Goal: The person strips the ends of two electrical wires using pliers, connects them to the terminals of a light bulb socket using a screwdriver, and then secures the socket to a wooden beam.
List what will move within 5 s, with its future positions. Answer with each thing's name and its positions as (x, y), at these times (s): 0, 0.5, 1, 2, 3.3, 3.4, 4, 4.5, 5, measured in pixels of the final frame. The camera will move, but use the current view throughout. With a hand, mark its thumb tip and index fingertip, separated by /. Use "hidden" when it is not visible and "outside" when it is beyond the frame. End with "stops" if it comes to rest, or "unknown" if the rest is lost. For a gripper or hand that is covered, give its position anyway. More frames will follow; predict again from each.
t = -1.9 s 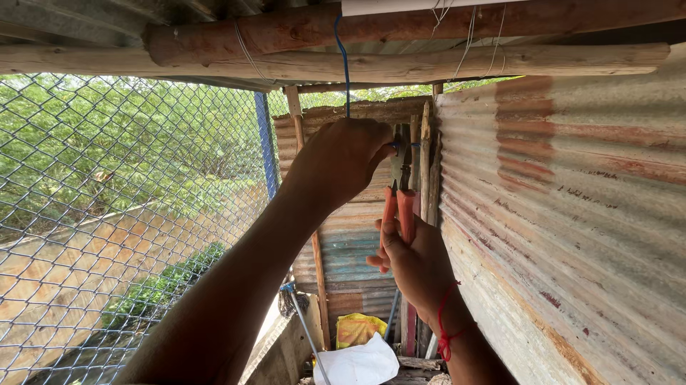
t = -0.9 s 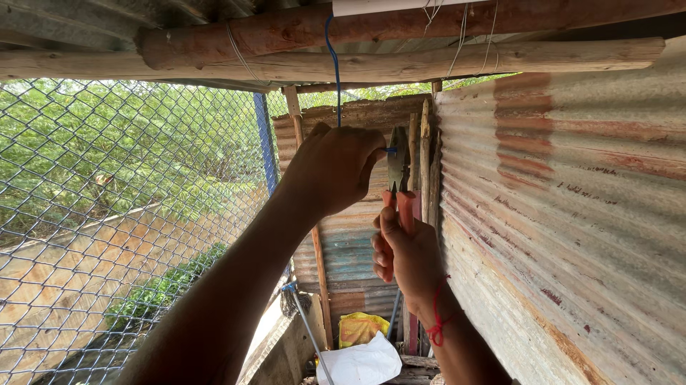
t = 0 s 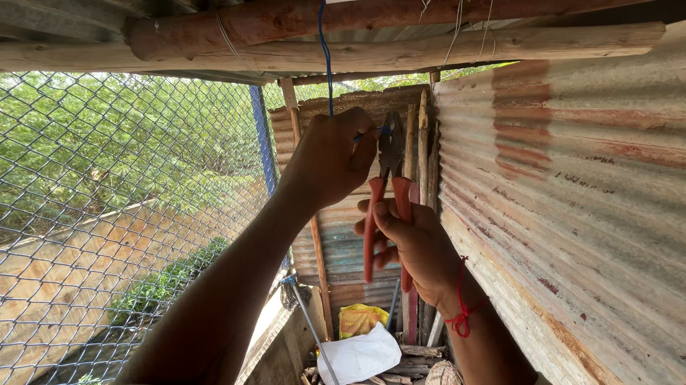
red-handled pliers: (390, 190) (394, 189) (386, 196) (387, 178) (396, 177) (394, 186) (392, 185) (396, 183) (412, 185)
left hand: (375, 136)/(373, 139) (374, 138)/(374, 138) (363, 123)/(362, 114) (368, 136)/(366, 127) (378, 127)/(354, 135) (375, 128)/(363, 122) (372, 132)/(368, 131) (371, 148)/(364, 146) (349, 123)/(338, 146)
right hand: (382, 204)/(364, 213) (382, 199)/(368, 219) (377, 211)/(363, 214) (375, 189)/(369, 206) (388, 173)/(367, 194) (382, 191)/(367, 200) (377, 204)/(378, 214) (383, 194)/(376, 201) (412, 179)/(398, 177)

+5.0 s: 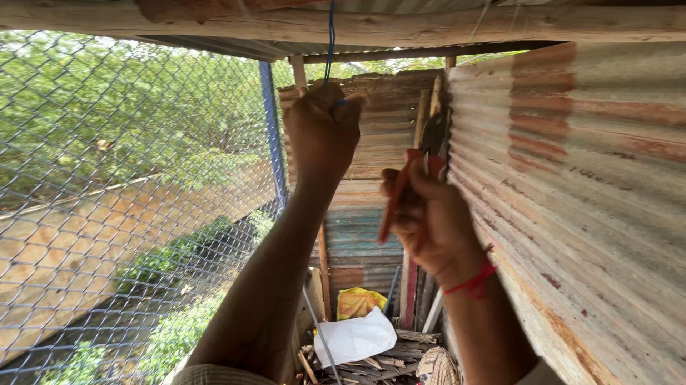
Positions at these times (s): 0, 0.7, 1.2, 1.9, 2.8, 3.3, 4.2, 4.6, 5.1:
blue twin electrical wire: (328, 68) hidden hidden hidden hidden hidden (329, 124) (354, 128) (353, 122)
red-handled pliers: (421, 169) outside outside outside outside hidden hidden hidden hidden
small white socket cap: hidden hidden hidden outside outside outside (361, 245) (349, 214) (337, 202)
yellow tester screwdriver: hidden hidden hidden outside outside outside (378, 156) (393, 171) (376, 158)
left hand: (357, 97)/(344, 121) (335, 222)/(336, 187) outside outside outside outside (370, 254)/(366, 220) (362, 220)/(354, 200) (352, 212)/(341, 186)
right hand: (422, 163)/(407, 159) outside outside outside outside outside (342, 155)/(361, 146) (350, 183)/(358, 176) (347, 183)/(354, 181)

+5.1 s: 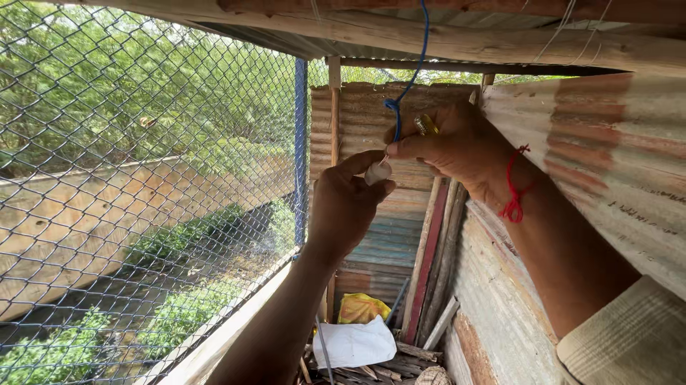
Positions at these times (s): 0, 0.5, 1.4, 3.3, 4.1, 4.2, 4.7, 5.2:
blue twin electrical wire: (409, 86) (410, 89) (407, 73) (411, 114) (417, 72) (417, 67) (426, 52) (425, 20)
small white socket cap: (377, 172) (387, 173) (406, 140) (411, 110) (424, 130) (422, 128) (428, 109) (442, 95)
yellow tester screwdriver: (429, 128) (434, 131) (468, 127) (474, 114) (462, 152) (463, 154) (496, 144) (520, 115)
left hand: (392, 185)/(383, 157) (402, 187)/(393, 161) (425, 150)/(413, 134) (405, 93)/(408, 104) (423, 142)/(444, 121) (426, 140)/(436, 122) (440, 103)/(440, 99) (454, 79)/(443, 70)
right hand: (393, 152)/(400, 151) (406, 155)/(406, 150) (411, 131)/(414, 125) (431, 115)/(437, 108) (434, 138)/(437, 131) (434, 140)/(436, 134) (447, 128)/(456, 115) (474, 98)/(469, 96)

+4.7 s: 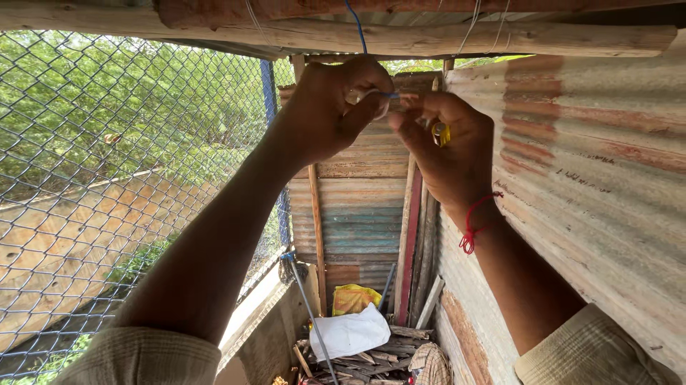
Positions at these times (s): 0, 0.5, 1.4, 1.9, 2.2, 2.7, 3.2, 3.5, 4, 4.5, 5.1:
blue twin electrical wire: (364, 49) (358, 19) (359, 39) (360, 42) (361, 43) (364, 48) (357, 50) (360, 56) stops
small white socket cap: (374, 105) (385, 90) (370, 90) (369, 91) (372, 98) (376, 99) (369, 102) (372, 107) (375, 106) (377, 112) (373, 106)
yellow tester screwdriver: (442, 133) (458, 102) (461, 128) (462, 144) (459, 122) (457, 134) (456, 147) (454, 152) (450, 159) (459, 115) (456, 141)
left hand: (385, 98)/(384, 94) (394, 73)/(383, 66) (387, 96)/(392, 92) (390, 100)/(398, 90) (396, 103)/(402, 98) (395, 105)/(400, 99) (392, 106)/(397, 99) (393, 112)/(400, 104) stops
right hand: (393, 121)/(402, 108) (414, 90)/(412, 89) (412, 100)/(415, 88) (430, 111)/(432, 81) (418, 111)/(415, 121) (418, 118)/(423, 101) (410, 126)/(423, 94) (413, 119)/(415, 119) (414, 127)/(423, 110) (423, 108)/(425, 104) (425, 118)/(416, 111)

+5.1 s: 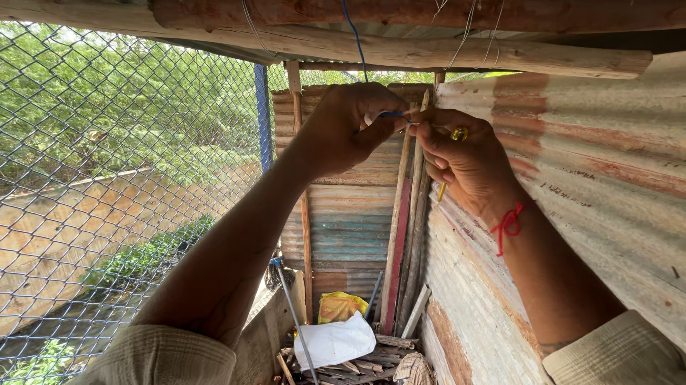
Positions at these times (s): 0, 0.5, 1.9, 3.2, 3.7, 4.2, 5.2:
yellow tester screwdriver: (453, 152) (438, 140) hidden hidden (460, 157) (461, 143) (436, 168)
left hand: (399, 119)/(404, 115) (402, 109)/(406, 99) (391, 119)/(393, 113) (398, 126)/(402, 124) (396, 124)/(402, 120) (396, 126)/(402, 120) (401, 117)/(408, 109)
right hand: (425, 129)/(415, 123) (398, 134)/(398, 135) (407, 126)/(409, 106) (416, 136)/(423, 128) (413, 147)/(426, 125) (418, 139)/(414, 137) (417, 110)/(417, 114)

